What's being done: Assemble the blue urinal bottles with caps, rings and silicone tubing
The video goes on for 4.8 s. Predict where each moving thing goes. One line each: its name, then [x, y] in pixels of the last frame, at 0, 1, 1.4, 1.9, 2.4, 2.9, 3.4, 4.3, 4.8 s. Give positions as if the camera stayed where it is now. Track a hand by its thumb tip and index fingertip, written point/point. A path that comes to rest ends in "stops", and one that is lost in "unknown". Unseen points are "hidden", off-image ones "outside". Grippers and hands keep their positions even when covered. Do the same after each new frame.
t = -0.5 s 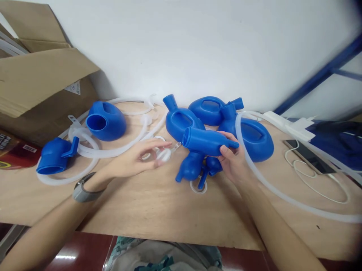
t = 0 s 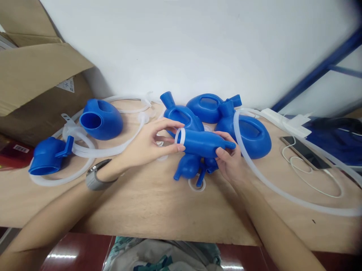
small blue urinal receiver with handle: [204, 143] [202, 143] [199, 144] [198, 143] [198, 144] [198, 144] [197, 145] [199, 147] [200, 157]
white plastic ring: [180, 139] [177, 137] [174, 138] [173, 138] [172, 138] [172, 139] [173, 139] [176, 139] [177, 150]
left hand: [185, 149]/[185, 127] [180, 146]/[186, 125] [179, 139]/[182, 132] [179, 138]/[180, 133] [177, 139]/[180, 132] [177, 140]/[180, 132] [178, 145]/[180, 132] [179, 157]/[189, 131] [182, 171]/[196, 142]
right hand: [214, 147]/[213, 134] [205, 156]/[213, 132] [200, 159]/[211, 131] [200, 160]/[212, 134] [199, 160]/[211, 138] [197, 160]/[209, 138] [197, 159]/[207, 138] [201, 162]/[209, 134] [219, 163]/[201, 145]

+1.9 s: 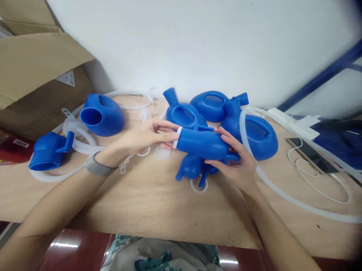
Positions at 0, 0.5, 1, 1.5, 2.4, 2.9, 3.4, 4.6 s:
small blue urinal receiver with handle: [204, 144] [203, 144] [203, 145] [202, 145] [205, 148] [206, 159] [201, 161] [202, 144]
white plastic ring: [178, 138] [176, 138] [176, 139] [177, 139] [182, 140] [183, 153] [175, 156] [188, 131]
left hand: [184, 137]/[185, 132] [182, 138]/[184, 131] [182, 140]/[185, 131] [182, 145]/[185, 131] [184, 158]/[195, 130] [187, 173]/[203, 143] [180, 162]/[197, 145] [163, 160]/[168, 148]
right hand: [204, 160]/[220, 135] [203, 161]/[218, 139] [201, 161]/[216, 139] [200, 160]/[213, 138] [206, 163]/[215, 135] [226, 166]/[206, 145] [204, 184]/[205, 145] [211, 163]/[209, 135]

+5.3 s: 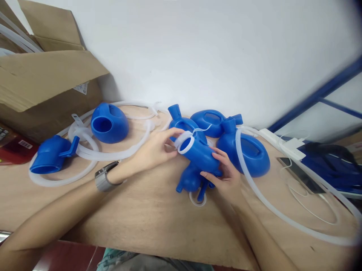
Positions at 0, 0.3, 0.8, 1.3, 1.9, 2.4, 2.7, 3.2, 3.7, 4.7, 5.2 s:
small blue urinal receiver with handle: [201, 154] [202, 156] [206, 166] [209, 172] [211, 173] [211, 174] [211, 174] [211, 176] [212, 179] [192, 191] [195, 189]
white plastic ring: [186, 145] [187, 145] [191, 162] hidden hidden hidden hidden hidden hidden hidden hidden
translucent cap with strap: [182, 139] [186, 143] [187, 161] [186, 166] [189, 166] [190, 166] [189, 165] [188, 164] [188, 164] [170, 178] [174, 192]
left hand: [181, 151]/[187, 134] [188, 150]/[183, 143] [185, 175]/[203, 152] [182, 177]/[206, 158] [186, 178]/[203, 155] [190, 185]/[199, 156] [189, 184]/[198, 154] [189, 184]/[196, 155] [194, 185]/[200, 162] [173, 132]/[194, 143] [188, 217]/[212, 154]
right hand: [202, 171]/[209, 153] [202, 170]/[210, 157] [194, 177]/[235, 143] [209, 186]/[207, 158] [208, 185]/[211, 157] [207, 184]/[212, 157] [204, 185]/[214, 159] [202, 187]/[216, 162] [200, 188]/[215, 165] [182, 201]/[193, 175] [191, 210]/[196, 179]

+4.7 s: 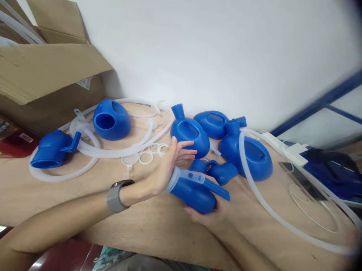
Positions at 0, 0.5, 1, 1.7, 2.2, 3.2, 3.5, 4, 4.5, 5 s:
small blue urinal receiver with handle: [194, 193] [198, 192] [216, 189] [188, 147] [181, 140] [194, 147] [196, 147] [196, 145] [199, 147] [162, 147]
translucent cap with strap: [173, 180] [180, 197] [192, 177] [163, 136] [165, 134] [172, 145] [173, 145] [173, 147] [172, 146] [148, 129]
left hand: [178, 132]/[197, 144] [194, 223]/[219, 158] [207, 184]/[219, 171] [164, 110]/[179, 131] [182, 128]/[179, 131] [185, 141]/[185, 140] [186, 143]/[186, 140] [187, 148]/[195, 138] [187, 155]/[196, 134] [167, 130]/[165, 120]
right hand: [183, 203]/[197, 178] [193, 213]/[198, 181] [211, 193]/[214, 160] [180, 158]/[200, 130] [176, 150]/[179, 127] [194, 147]/[187, 139] [194, 148]/[190, 138] [196, 146]/[192, 145] [199, 138]/[190, 137] [202, 156]/[197, 137]

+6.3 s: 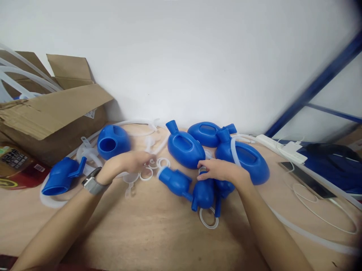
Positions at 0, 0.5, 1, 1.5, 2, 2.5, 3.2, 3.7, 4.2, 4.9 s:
large blue urinal bottle: [186, 150] [183, 147] [191, 157] [192, 158] stops
white plastic ring: [163, 163] [158, 157] [152, 150] [166, 143] [166, 145] [166, 146] [166, 146] [167, 145] [166, 149] hidden
left hand: [151, 172]/[156, 167] [162, 168]/[172, 166] [155, 156]/[155, 145] [170, 152]/[171, 138] [166, 149]/[171, 139] [164, 150]/[171, 146] [166, 151]/[169, 143] [171, 149]/[169, 145] [173, 128]/[177, 128] [185, 143]/[187, 143]
right hand: [199, 177]/[198, 169] [185, 148]/[190, 135] [204, 153]/[196, 142] [202, 151]/[193, 143] [201, 150]/[192, 144] [197, 151]/[191, 143] [199, 156]/[192, 144] [199, 157]/[192, 143] stops

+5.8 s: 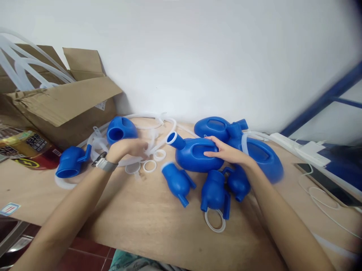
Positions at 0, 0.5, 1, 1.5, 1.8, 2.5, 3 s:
silicone tube with funnel cap: [129, 160] [133, 153] [144, 148] [137, 113] [138, 123] [154, 133] [160, 132]
left hand: [148, 157]/[145, 153] [151, 144]/[151, 140] [159, 137]/[157, 131] [145, 111]/[146, 109] [147, 126]/[148, 128] [173, 145]/[176, 130] [168, 142]/[177, 131]

